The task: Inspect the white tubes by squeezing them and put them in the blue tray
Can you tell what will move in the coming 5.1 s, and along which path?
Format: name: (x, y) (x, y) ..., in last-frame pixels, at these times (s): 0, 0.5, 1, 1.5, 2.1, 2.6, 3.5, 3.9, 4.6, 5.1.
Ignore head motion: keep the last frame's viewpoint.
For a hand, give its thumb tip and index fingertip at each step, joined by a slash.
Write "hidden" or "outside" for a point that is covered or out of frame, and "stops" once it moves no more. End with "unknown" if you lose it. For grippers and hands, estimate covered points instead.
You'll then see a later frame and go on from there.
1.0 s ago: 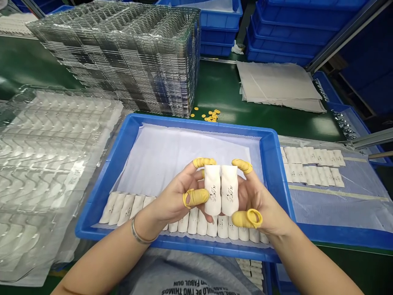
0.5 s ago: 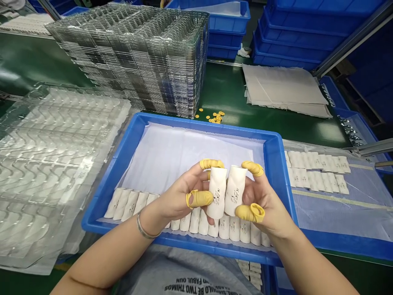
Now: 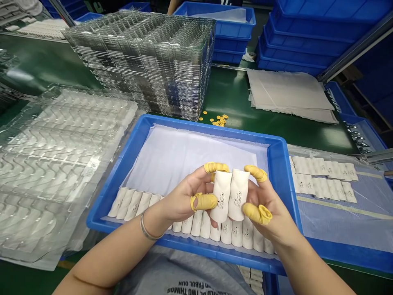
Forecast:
white patterned tube: (220, 197) (221, 195) (222, 193) (222, 193) (219, 193) (220, 192) (222, 195) (221, 191) (228, 198) (228, 201)
white patterned tube: (238, 195) (239, 199) (238, 197) (237, 196) (235, 195) (236, 194) (235, 197) (237, 193) (248, 199) (248, 204)
left hand: (219, 202)/(229, 172) (220, 199)/(228, 167) (220, 195)/(225, 166) (219, 191)/(225, 166) (220, 195)/(224, 165) (220, 197)/(224, 165) (224, 204)/(227, 170) (220, 193)/(224, 164) (227, 204)/(238, 185) (227, 203)/(237, 188)
right hand: (243, 203)/(245, 167) (247, 201)/(242, 170) (246, 197)/(238, 170) (245, 193)/(238, 169) (241, 197)/(238, 168) (244, 194)/(239, 167) (239, 201)/(237, 168) (247, 193)/(240, 165) (233, 203)/(243, 183) (230, 206)/(238, 190)

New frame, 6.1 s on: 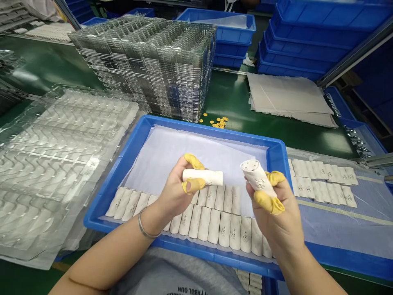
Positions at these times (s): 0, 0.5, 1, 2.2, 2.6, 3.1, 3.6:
white patterned tube: (203, 177) (217, 191) (221, 192) (221, 195) stops
white patterned tube: (259, 180) (233, 187) (237, 190) (237, 198) stops
left hand: (209, 183)/(196, 170) (226, 202)/(220, 173) (224, 208)/(223, 170) (221, 207)/(226, 168) (217, 199)/(224, 165) (219, 201)/(226, 167) (218, 202)/(226, 168)
right hand: (254, 190)/(266, 187) (234, 197)/(235, 178) (230, 212)/(251, 171) (240, 208)/(246, 172) (249, 199)/(249, 171) (246, 200)/(246, 171) (244, 203)/(243, 174)

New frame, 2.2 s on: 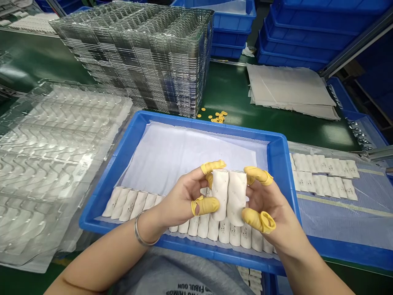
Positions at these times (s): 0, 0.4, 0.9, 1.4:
left hand: (220, 206)/(226, 165) (216, 198)/(223, 162) (218, 201)/(225, 164) (217, 202)/(225, 166)
right hand: (240, 208)/(247, 169) (250, 198)/(250, 168) (247, 199)/(247, 168) (245, 203)/(244, 171)

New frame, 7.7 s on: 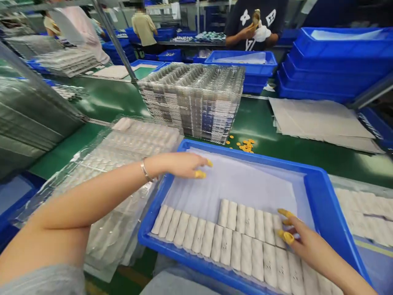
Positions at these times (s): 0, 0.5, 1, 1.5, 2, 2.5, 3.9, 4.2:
white patterned tube: (223, 213) (223, 214) (298, 225) (287, 227) (274, 221) (280, 221) (280, 223) (282, 226)
white patterned tube: (279, 231) (281, 233) (320, 228) (307, 230) (291, 229) (291, 227) (291, 228) (291, 231)
left hand: (202, 175)/(209, 165) (227, 217)/(224, 203) (299, 227)/(278, 195) (287, 239)/(276, 195) (281, 230)/(269, 194) (274, 220)/(268, 196) (282, 254)/(272, 199) (283, 247)/(279, 204)
right hand: (280, 230)/(276, 217) (277, 233)/(279, 222) (334, 231)/(312, 202) (315, 239)/(300, 202) (296, 237)/(286, 202) (302, 232)/(285, 198) (299, 233)/(286, 200) (301, 237)/(291, 203)

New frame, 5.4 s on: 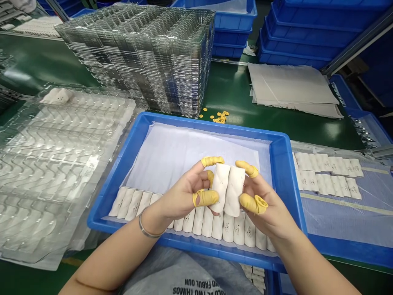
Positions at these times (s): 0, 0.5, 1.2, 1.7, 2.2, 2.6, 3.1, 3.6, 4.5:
white patterned tube: (219, 188) (219, 186) (221, 194) (219, 191) (221, 191) (221, 191) (221, 191) (222, 195) (218, 190)
left hand: (220, 196)/(224, 162) (218, 192)/(222, 159) (222, 203)/(228, 171) (219, 198)/(225, 166) (222, 195)/(226, 166) (220, 192)/(226, 164) (220, 192)/(228, 165) (224, 198)/(233, 173) (222, 189)/(225, 164)
right hand: (242, 196)/(237, 163) (248, 192)/(239, 162) (245, 184)/(233, 169) (235, 199)/(236, 164) (245, 183)/(237, 169) (245, 182)/(239, 164) (242, 188)/(235, 166) (237, 183)/(235, 176) (237, 191)/(233, 168)

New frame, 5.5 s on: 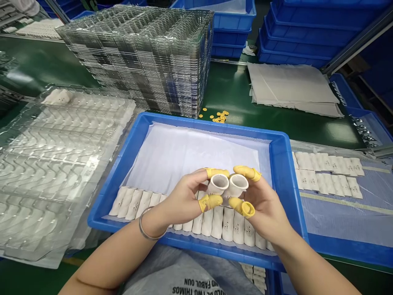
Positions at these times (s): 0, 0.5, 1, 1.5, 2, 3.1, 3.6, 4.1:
white patterned tube: (217, 188) (219, 194) (219, 195) (205, 165) (213, 178) (218, 189) (220, 191) (217, 193)
white patterned tube: (236, 188) (239, 197) (239, 198) (256, 181) (231, 187) (233, 191) (236, 193) hidden
left hand: (223, 198)/(230, 175) (226, 201)/(234, 182) (225, 199)/(234, 182) (207, 170)/(197, 166) (223, 194)/(222, 169) (221, 206)/(223, 163) (221, 203)/(224, 162) (220, 208)/(230, 171)
right hand: (230, 195)/(234, 171) (228, 200)/(229, 185) (227, 199)/(229, 184) (254, 185)/(268, 175) (222, 196)/(227, 178) (234, 200)/(237, 163) (240, 197)/(240, 162) unknown

